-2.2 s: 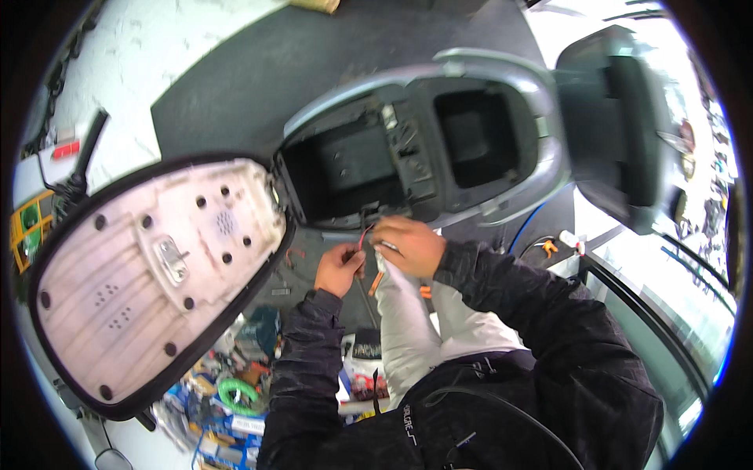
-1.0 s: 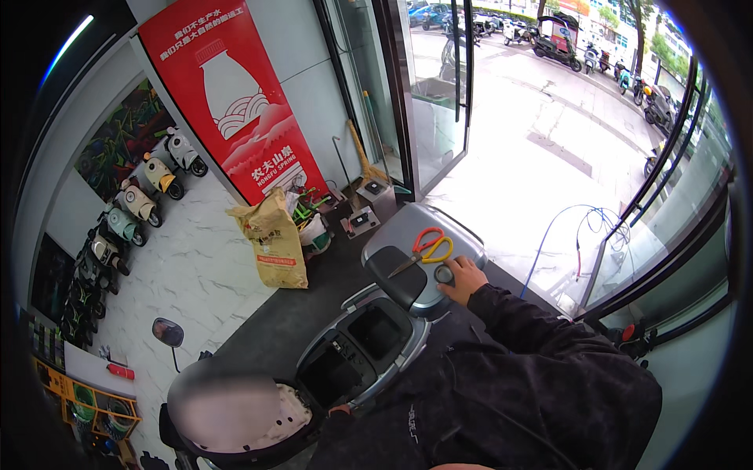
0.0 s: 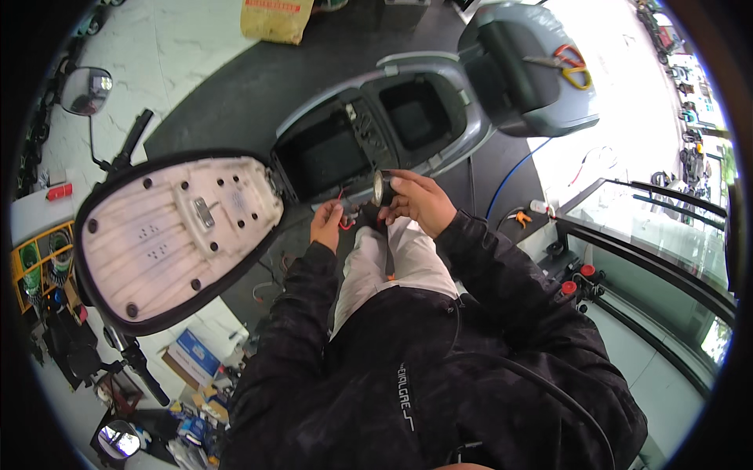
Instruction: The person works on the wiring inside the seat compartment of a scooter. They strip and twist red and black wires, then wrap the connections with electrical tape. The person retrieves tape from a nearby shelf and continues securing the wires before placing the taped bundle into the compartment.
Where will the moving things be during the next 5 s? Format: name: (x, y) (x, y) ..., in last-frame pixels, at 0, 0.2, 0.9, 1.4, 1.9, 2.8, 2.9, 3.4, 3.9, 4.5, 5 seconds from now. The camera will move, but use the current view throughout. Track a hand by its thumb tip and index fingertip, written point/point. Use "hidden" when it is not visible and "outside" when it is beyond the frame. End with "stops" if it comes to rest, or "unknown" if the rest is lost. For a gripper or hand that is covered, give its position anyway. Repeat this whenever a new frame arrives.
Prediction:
roll of black electrical tape: (382, 188) (360, 210) (347, 225) (355, 224) (352, 222) (355, 217) (356, 216) (358, 214) (358, 214) (359, 216) (352, 215)
left hand: (338, 206)/(338, 202) (351, 224)/(338, 199) (357, 241)/(350, 208) (363, 240)/(353, 206) (360, 236)/(350, 208) (367, 231)/(353, 209) (367, 230)/(353, 208) (370, 228)/(355, 208) (370, 230)/(355, 209) (369, 227)/(353, 211) (365, 227)/(348, 206)
right hand: (393, 182)/(379, 178) (368, 196)/(360, 210) (354, 237)/(349, 209) (357, 206)/(361, 228) (354, 205)/(361, 219) (369, 222)/(365, 215) (371, 223)/(365, 215) (376, 222)/(367, 215) (373, 223)/(368, 216) (376, 221)/(378, 214) (363, 216)/(361, 206)

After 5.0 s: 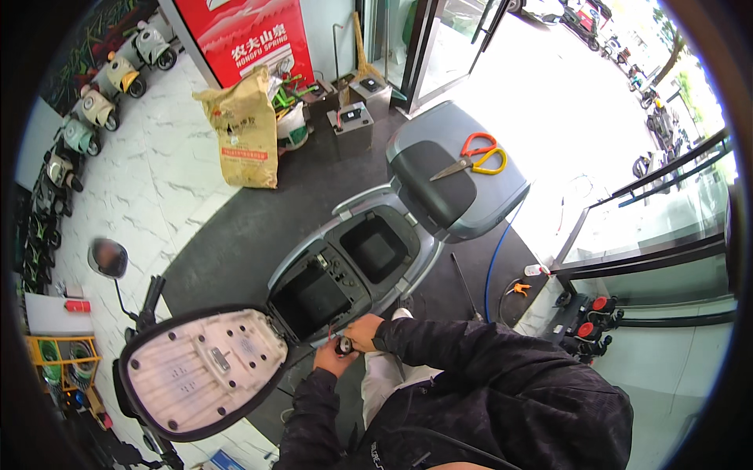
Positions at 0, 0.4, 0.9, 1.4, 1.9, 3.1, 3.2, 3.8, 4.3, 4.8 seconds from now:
left hand: (357, 353)/(341, 338) (349, 351)/(340, 348) (340, 350)/(330, 349) (343, 350)/(333, 339) (342, 348)/(335, 343) (345, 356)/(337, 345) stops
right hand: (353, 344)/(350, 337) (351, 341)/(348, 334) (341, 343)/(342, 340) (343, 340)/(342, 335) (348, 331)/(337, 321) (348, 345)/(343, 338) stops

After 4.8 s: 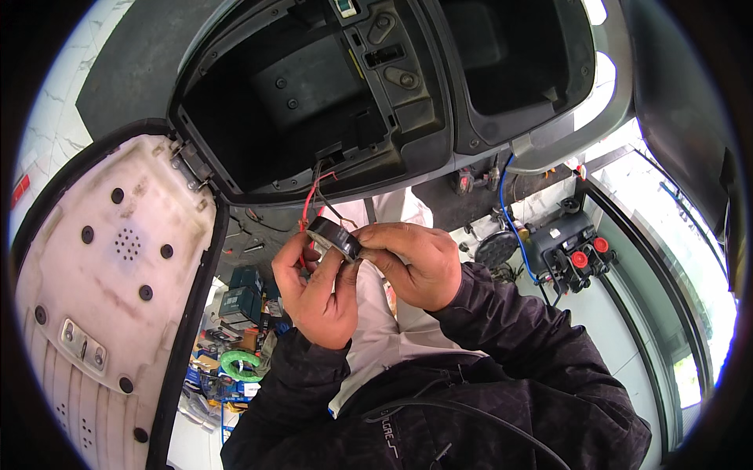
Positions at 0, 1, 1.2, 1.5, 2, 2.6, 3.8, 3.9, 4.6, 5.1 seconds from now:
roll of black electrical tape: (333, 239) (336, 231) (338, 228) (343, 224) (348, 224) (346, 218) (339, 219) stops
red and black wires: (307, 209) (304, 205) (304, 204) (304, 203) (308, 201) (305, 200) (303, 194) (302, 193) (301, 195) (303, 200)
left hand: (352, 261)/(341, 243) (350, 255)/(341, 238) (353, 254)/(345, 236) (353, 254)/(348, 232) (353, 258)/(354, 233) (356, 250)/(352, 225) (356, 247)/(343, 226) stops
right hand: (369, 254)/(362, 241) (377, 246)/(372, 227) (386, 243)/(379, 222) (396, 240)/(388, 222) (394, 239)/(403, 230) (389, 234)/(387, 213) (371, 240)/(374, 214) (372, 239)/(374, 217) (366, 240)/(359, 209) (369, 243)/(369, 230)

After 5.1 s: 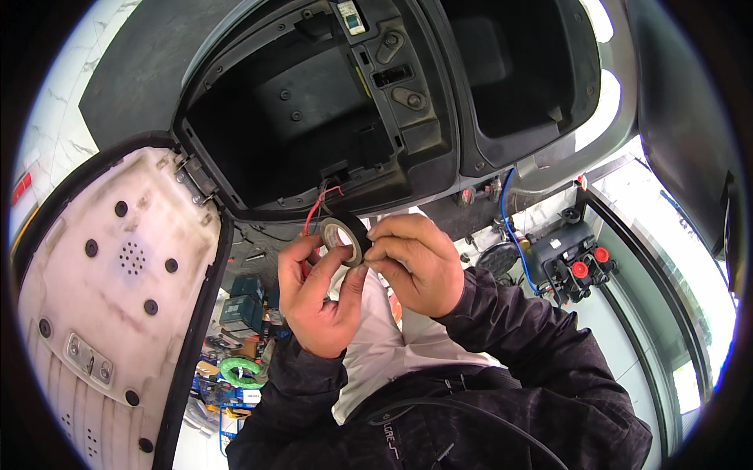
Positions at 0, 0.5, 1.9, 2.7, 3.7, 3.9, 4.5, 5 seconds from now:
roll of black electrical tape: (344, 239) (378, 255) (332, 264) (284, 204) (306, 257) (324, 266) (287, 227) (311, 236)
red and black wires: (309, 219) (319, 236) (312, 249) (311, 240) (303, 254) (321, 236) (301, 271) (301, 252)
left hand: (362, 268)/(346, 248) (340, 283)/(320, 258) (318, 266)/(308, 257) (313, 253)/(299, 251) (310, 267)/(299, 254) (315, 263)/(309, 250) (314, 255)/(289, 251) (312, 260)/(293, 239)
right hand: (374, 262)/(374, 251) (402, 254)/(401, 242) (311, 230)/(304, 220) (273, 214)/(272, 197) (332, 277)/(291, 236) (361, 301)/(333, 278) (285, 239)/(293, 228) (338, 248)/(311, 218)

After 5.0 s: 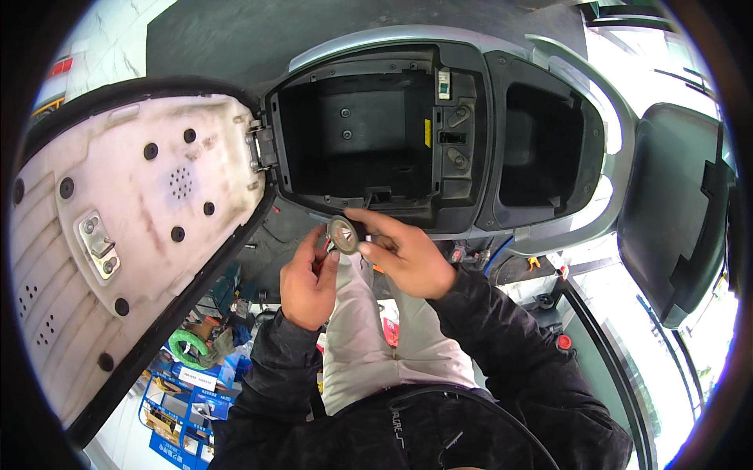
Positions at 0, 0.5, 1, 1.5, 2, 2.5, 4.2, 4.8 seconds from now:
roll of black electrical tape: (345, 234) (341, 254) (320, 210) (347, 271) (324, 226) (323, 227) (326, 218) (369, 244)
red and black wires: (326, 246) (344, 237) (324, 246) (340, 241) (319, 257) (327, 251) (336, 253) (353, 218)
left hand: (333, 256)/(323, 233) (344, 256)/(328, 236) (334, 250)/(314, 235) (344, 259)/(327, 245) (340, 251)/(315, 229) (350, 259)/(346, 257) (336, 229)/(335, 218) (340, 228)/(346, 218)
right hand: (364, 250)/(349, 220) (382, 250)/(373, 237) (318, 214)/(317, 197) (358, 297)/(349, 275) (317, 224)/(333, 212) (338, 239)/(344, 225) (350, 253)/(357, 240) (363, 247)/(374, 238)

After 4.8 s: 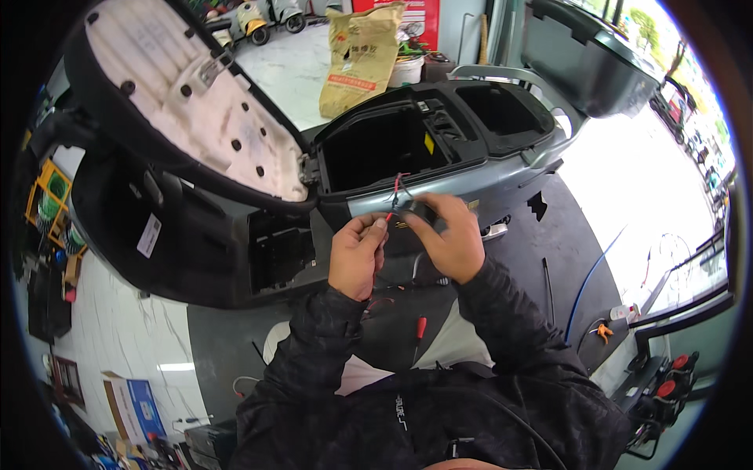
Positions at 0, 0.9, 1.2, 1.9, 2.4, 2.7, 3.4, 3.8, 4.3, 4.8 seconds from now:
roll of black electrical tape: (413, 213) (368, 211) (363, 210) (369, 222) (358, 207) (398, 215) (387, 240) (366, 227) (406, 219) (387, 216)
red and black wires: (392, 209) (386, 222) (373, 234) (385, 228) (366, 236) (389, 224) (382, 229) (374, 235) (378, 206) (375, 216)
left hand: (381, 222)/(386, 221) (380, 234)/(386, 234) (376, 232)/(383, 233) (377, 238)/(387, 241) (373, 235)/(378, 234) (383, 235)/(391, 237) (377, 235)/(389, 241) (375, 240)/(382, 234) (369, 227)/(374, 225) (366, 218)/(376, 231)
right hand: (408, 219)/(415, 199) (390, 192)/(392, 173) (365, 220)/(360, 194) (393, 227)/(388, 220) (361, 216)/(360, 195) (401, 229)/(403, 203) (397, 236)/(392, 220) (375, 240)/(375, 225) (390, 228)/(395, 210) (396, 226)/(389, 215)

